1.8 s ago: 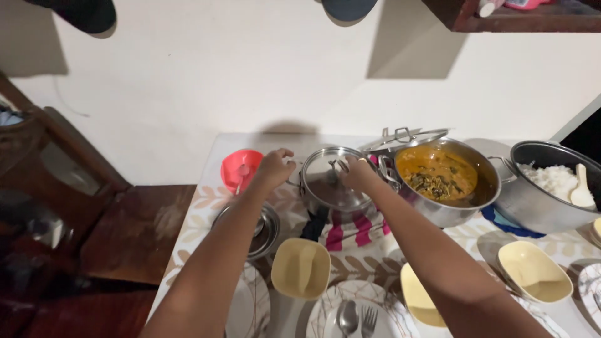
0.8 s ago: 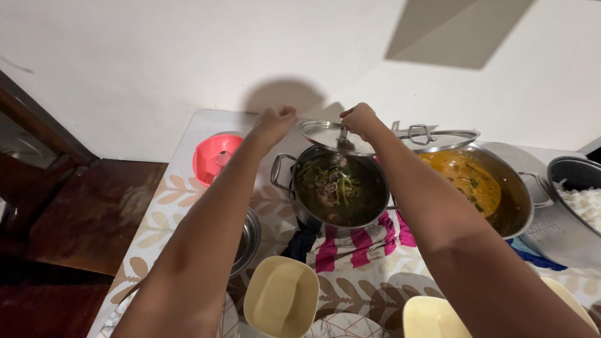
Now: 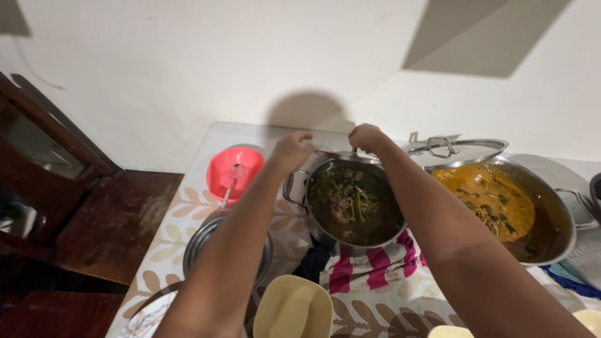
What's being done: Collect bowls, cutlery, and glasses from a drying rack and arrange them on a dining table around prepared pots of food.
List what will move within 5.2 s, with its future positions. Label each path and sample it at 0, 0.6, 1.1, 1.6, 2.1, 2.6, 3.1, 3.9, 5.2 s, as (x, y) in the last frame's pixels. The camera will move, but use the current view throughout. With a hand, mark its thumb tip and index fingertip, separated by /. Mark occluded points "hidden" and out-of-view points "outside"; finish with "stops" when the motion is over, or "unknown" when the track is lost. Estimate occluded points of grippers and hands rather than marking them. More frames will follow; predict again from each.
left hand: (312, 146)/(309, 136) (320, 175)/(317, 158) (379, 245)/(378, 220) outside unknown
right hand: (350, 140)/(352, 144) (401, 213)/(396, 202) outside/(492, 310) outside unknown

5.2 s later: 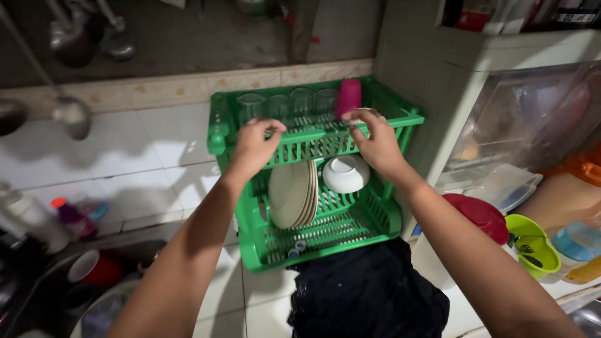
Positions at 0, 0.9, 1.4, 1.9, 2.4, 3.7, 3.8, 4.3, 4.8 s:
green-tinted drinking glass: (251, 109) hidden hidden hidden (254, 119) (208, 127) (198, 138) (128, 263) outside
green-tinted drinking glass: (278, 110) (278, 110) (278, 105) (276, 106) (274, 101) (230, 165) (224, 179) (172, 303) outside
green-tinted drinking glass: (301, 105) (301, 105) (300, 102) (298, 102) (307, 106) (282, 146) (280, 156) (242, 239) outside
green-tinted drinking glass: (326, 104) hidden hidden hidden (318, 86) (267, 108) (261, 114) (206, 204) outside
left hand: (279, 131)/(282, 127) (285, 121)/(279, 88) (288, 118)/(275, 87) (286, 118)/(274, 87) (285, 104)/(264, 80) (171, 130)/(225, 138) (165, 147)/(219, 152) (81, 299)/(151, 266) outside
right hand: (353, 129)/(348, 116) (304, 112)/(304, 84) (295, 115)/(296, 83) (293, 116)/(299, 81) (301, 88)/(322, 69) (296, 119)/(268, 138) (293, 127)/(263, 149) (247, 196)/(223, 228) outside

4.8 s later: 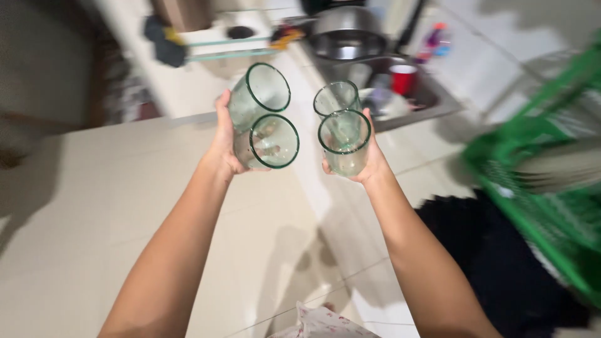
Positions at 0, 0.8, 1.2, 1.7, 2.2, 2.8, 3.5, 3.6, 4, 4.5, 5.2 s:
green-tinted drinking glass: (258, 96) outside outside outside outside outside outside outside outside outside outside
green-tinted drinking glass: (268, 143) outside outside outside outside outside outside outside outside outside outside
green-tinted drinking glass: (345, 142) (40, 147) outside outside outside outside outside outside outside outside outside
green-tinted drinking glass: (336, 100) outside outside outside outside outside outside outside outside outside outside
left hand: (224, 89)/(271, 113) outside outside outside outside outside outside outside outside outside outside
right hand: (371, 109)/(336, 126) (55, 105)/(31, 136) outside outside outside outside outside outside outside outside outside

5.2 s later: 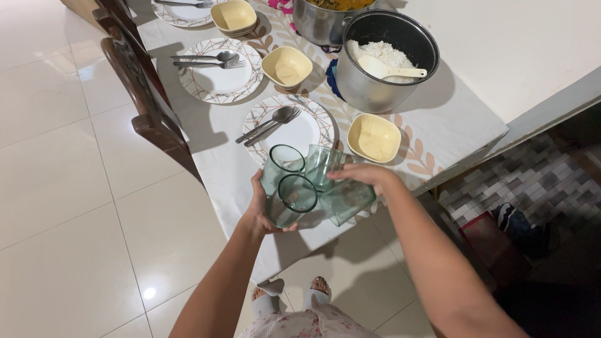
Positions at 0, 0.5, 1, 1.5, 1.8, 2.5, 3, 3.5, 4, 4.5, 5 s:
green-tinted drinking glass: (283, 165) (280, 160) (279, 157) (283, 153) (282, 148) (255, 145) (244, 138) (223, 101) (240, 66) (277, 57) (277, 59)
green-tinted drinking glass: (292, 199) (290, 193) (294, 189) (296, 186) (297, 182) (276, 175) (266, 168) (248, 135) (256, 104) (292, 93) (292, 94)
green-tinted drinking glass: (347, 200) (346, 188) (340, 176) (330, 181) (335, 182) (337, 168) stops
green-tinted drinking glass: (324, 166) (324, 166) (324, 166) (324, 166) (324, 166) (322, 144) (316, 113) (267, 25) (356, 25) (430, 60) (411, 58)
left hand: (256, 169)/(295, 183) (254, 166)/(298, 178) (256, 166)/(305, 175) (259, 163)/(307, 172) (258, 159)/(302, 166) (237, 157)/(284, 156) (224, 152)/(273, 149) (200, 116)/(250, 118) (216, 75)/(263, 89) (258, 65)/(297, 79) (256, 69)/(296, 81)
right hand: (329, 175)/(330, 179) (339, 156)/(338, 170) (365, 161)/(354, 163) (341, 180)/(339, 166) (327, 206)/(335, 170) (337, 146)/(336, 147) (327, 122)/(332, 123) (308, 91)/(320, 87) (386, 87)/(404, 83) (419, 106)/(433, 106) (397, 117)/(410, 117)

